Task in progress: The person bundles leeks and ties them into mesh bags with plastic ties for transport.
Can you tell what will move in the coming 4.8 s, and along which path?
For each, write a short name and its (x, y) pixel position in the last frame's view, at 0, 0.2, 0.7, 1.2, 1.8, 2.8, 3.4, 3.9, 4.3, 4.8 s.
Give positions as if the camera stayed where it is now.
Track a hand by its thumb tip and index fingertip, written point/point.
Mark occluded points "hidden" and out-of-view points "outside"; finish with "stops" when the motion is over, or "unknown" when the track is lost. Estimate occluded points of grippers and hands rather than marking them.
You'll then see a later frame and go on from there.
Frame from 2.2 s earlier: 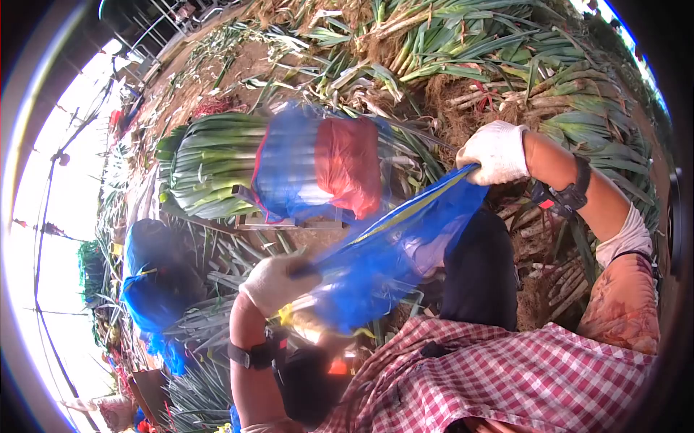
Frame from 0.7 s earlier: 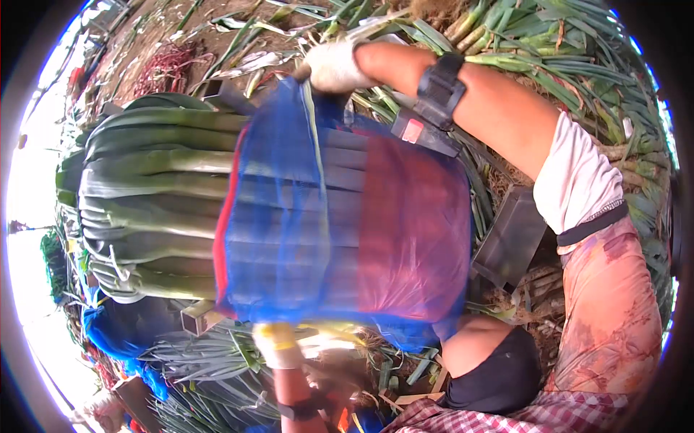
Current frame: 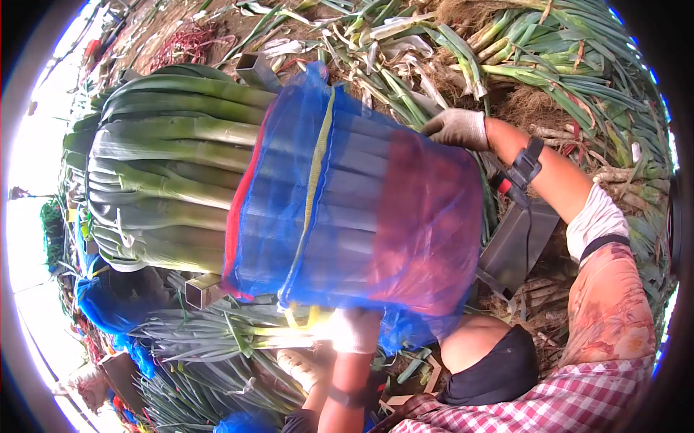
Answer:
bundle of trimmed leeks: (271, 189) (271, 189) (271, 189) (271, 189) (271, 189) (199, 176) (178, 159) (183, 146) (189, 156) (200, 181)
blue mesh bag with yellow drawstring: (374, 211) (381, 208) (369, 209) (374, 206) (370, 211) (367, 206) (346, 188) (346, 144) (356, 139) (373, 167)
blue mesh bag with red drawstring: (273, 195) (273, 195) (273, 195) (273, 195) (273, 195) (281, 197) (268, 171) (282, 150) (299, 154) (311, 179)
green plastic tie strap: hidden hidden hidden hidden hidden (90, 182) (125, 125) (132, 126) (137, 129) (133, 160)
left hand: (380, 303)/(371, 302) (343, 301)/(341, 302) (310, 310)/(297, 297) (361, 300)/(360, 306) (301, 293)/(293, 283) (168, 198)/(170, 176) (99, 153)/(94, 136) (97, 142)/(101, 129) (100, 146)/(105, 137) (91, 268)/(96, 264)
right hand: (424, 145)/(415, 141) (398, 124)/(399, 121) (379, 67)/(375, 67) (425, 129)/(411, 130) (319, 79)/(318, 65) (346, 251)/(319, 203) (366, 156)/(376, 113) (372, 160)/(379, 108) (372, 164)/(383, 117) (360, 95)/(353, 90)

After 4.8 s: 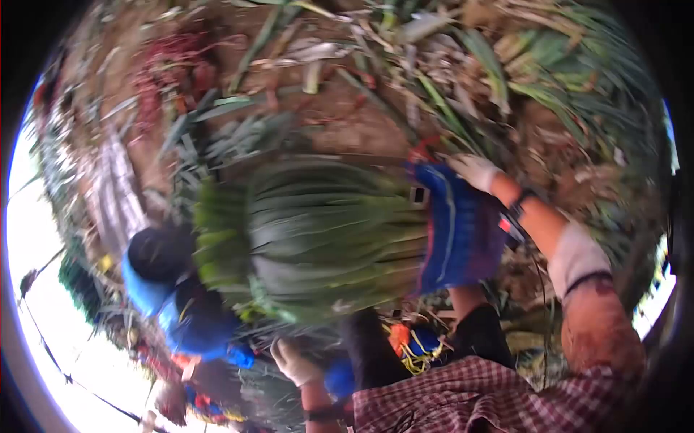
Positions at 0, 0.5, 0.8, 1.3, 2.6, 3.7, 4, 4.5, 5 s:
bundle of trimmed leeks: (342, 236) (336, 241) (336, 245) (336, 247) (485, 286) (505, 284) (495, 285) stops
blue mesh bag with yellow drawstring: (468, 229) (478, 240) (481, 239) (478, 243) hidden (570, 191) (533, 182) stops
blue mesh bag with red drawstring: (434, 233) (452, 246) (456, 250) (453, 250) hidden (561, 199) (519, 193) (506, 191) (524, 218)
green plastic tie strap: (249, 233) (232, 215) (226, 218) (228, 215) hidden (586, 280) (582, 271) stops
left hand: (284, 337)/(279, 331) (315, 304)/(314, 302) (322, 301)/(321, 299) (327, 300)/(326, 300) (535, 211)/(528, 216) (549, 291)/(539, 294) (476, 206)/(480, 188) (488, 187)/(481, 184) (521, 239)/(515, 238)
right hand: (454, 173)/(444, 160) (415, 175)/(415, 182) (415, 175)/(414, 184) (413, 175)/(418, 186) (542, 190)/(528, 186) (547, 258)/(537, 239) (541, 215)/(532, 211) (512, 208)/(506, 198) (553, 225)/(549, 221)

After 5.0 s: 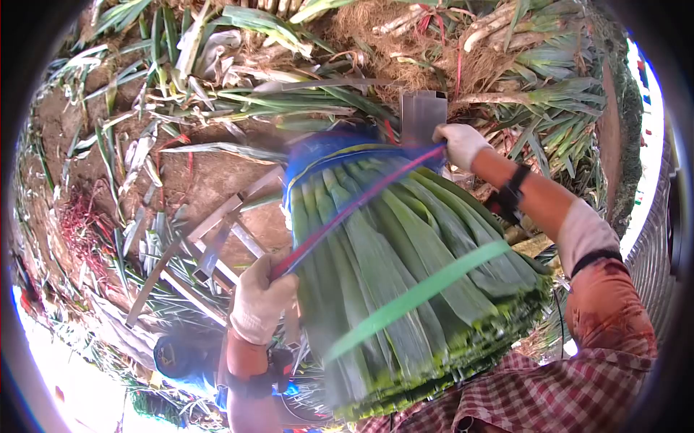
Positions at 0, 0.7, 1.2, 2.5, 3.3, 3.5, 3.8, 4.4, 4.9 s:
bundle of trimmed leeks: (401, 271) (392, 277) (393, 292) (435, 327) (421, 291) (426, 237) (431, 243) (440, 262) (445, 274)
blue mesh bag with yellow drawstring: (334, 146) (331, 142) (336, 161) hidden (287, 307) (292, 265) (287, 272) hidden hidden
blue mesh bag with red drawstring: (352, 195) (349, 212) (332, 214) (560, 324) (316, 295) (326, 248) (320, 263) (312, 284) (309, 291)
green plastic tie strap: (418, 296) (349, 237) hidden hidden (350, 303) (368, 257) hidden hidden hidden
left hand: (290, 279)/(294, 274) (302, 348)/(293, 334) (311, 374)/(301, 354) (294, 392)/(312, 384) (397, 357)/(388, 336) (391, 361)/(397, 344) outside/(448, 430) (410, 408)/(402, 386) (420, 358)/(389, 338)
right hand: (446, 143)/(439, 140) (485, 234)/(477, 224) (508, 285)/(493, 275) (587, 262)/(571, 260) (573, 228)/(573, 235) (572, 223)/(569, 229) (576, 223)/(572, 226) (573, 227)/(567, 238) (578, 226)/(569, 234)

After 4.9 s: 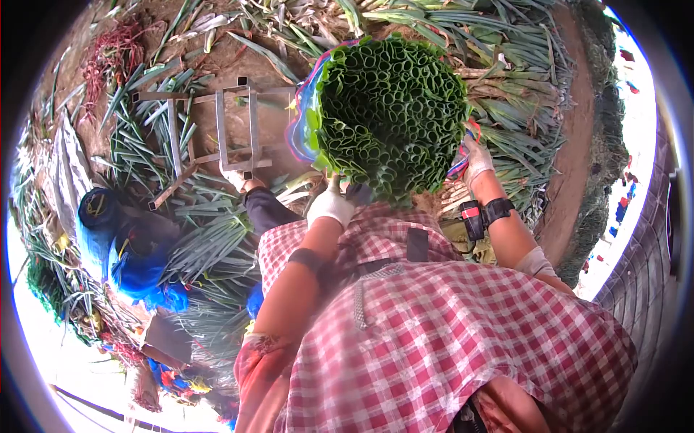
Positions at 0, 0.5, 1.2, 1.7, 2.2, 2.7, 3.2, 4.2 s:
bundle of trimmed leeks: (388, 117) (388, 116) (386, 115) (388, 114) (379, 117) (375, 125) stops
blue mesh bag with red drawstring: (306, 114) (295, 114) (298, 113) (302, 106) (438, 172) (419, 172) (419, 166) (425, 171)
green plastic tie strap: hidden hidden (398, 206) (355, 177) (427, 109) hidden (109, 183) (153, 22)
left hand: (348, 198)/(331, 176) (390, 222)/(394, 218) (345, 174)/(343, 171) (331, 164)/(337, 162) (443, 200)/(441, 199) unknown
right hand: (466, 133)/(462, 140) (466, 133)/(459, 141) (468, 133)/(463, 142) (467, 132)/(462, 141) (468, 142)/(461, 148) (462, 154)/(455, 154) (485, 152)/(482, 160) (469, 162)/(463, 166)

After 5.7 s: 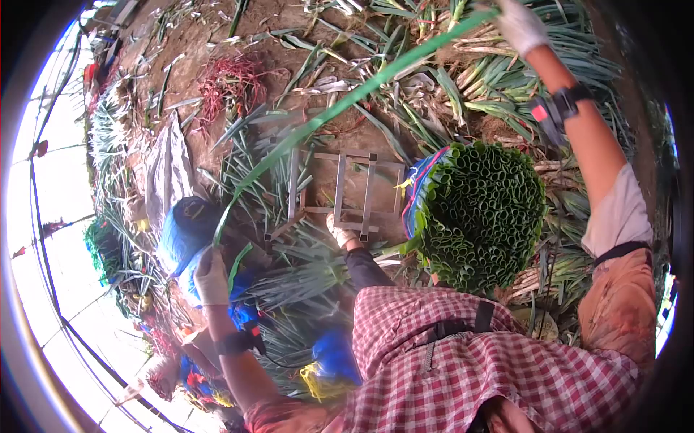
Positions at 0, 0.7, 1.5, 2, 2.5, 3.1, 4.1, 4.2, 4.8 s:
bundle of trimmed leeks: (475, 214) (475, 214) (476, 216) (475, 220) (434, 210) (467, 213) (530, 240) (552, 250) (510, 229)
blue mesh bag with red drawstring: (418, 189) (418, 189) (516, 241) (492, 218) (490, 211) (532, 206) (583, 245) (625, 273) (562, 242)
left hand: (216, 252)/(219, 248) (291, 260)/(291, 259) (409, 183)/(410, 182) (402, 203)/(401, 185) (349, 188)/(356, 180) (404, 196)/(410, 190) (553, 307)/(579, 256) (574, 314)/(594, 273) (562, 247)/(559, 212)
right hand: (473, 16)/outside (533, 162)/(536, 138) (552, 244)/(548, 241) (537, 236)/(535, 231) (514, 234)/(511, 225) (574, 243)/(568, 247) (646, 339)/(646, 340) unknown

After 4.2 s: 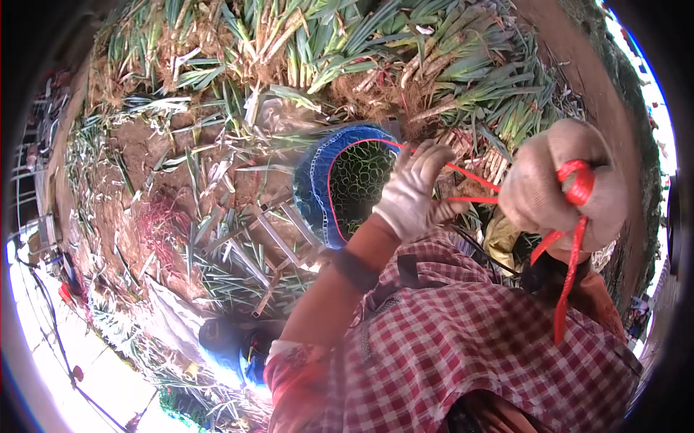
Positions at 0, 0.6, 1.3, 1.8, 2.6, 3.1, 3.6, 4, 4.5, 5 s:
bundle of trimmed leeks: (358, 186) (359, 180) (374, 201) (371, 202) (371, 202) (378, 209) (370, 200) (392, 190) (396, 185) (396, 186)
blue mesh bag with yellow drawstring: hidden hidden (325, 148) (339, 160) (347, 168) (342, 173) (319, 174) (316, 182) (318, 183) (322, 189)
blue mesh bag with red drawstring: (331, 179) (347, 174) (362, 186) (357, 185) (357, 185) (368, 200) (350, 197) (385, 193) (391, 191) (393, 191)
left hand: (467, 206)/(451, 145) (390, 161)/(367, 133) (357, 212)/(347, 199) (317, 203)/(311, 196) (319, 247)/(318, 239) (320, 240)/(321, 234) (313, 243)/(311, 237) (329, 249)/(312, 237) (321, 233)/(302, 216) (318, 271)/(320, 272)

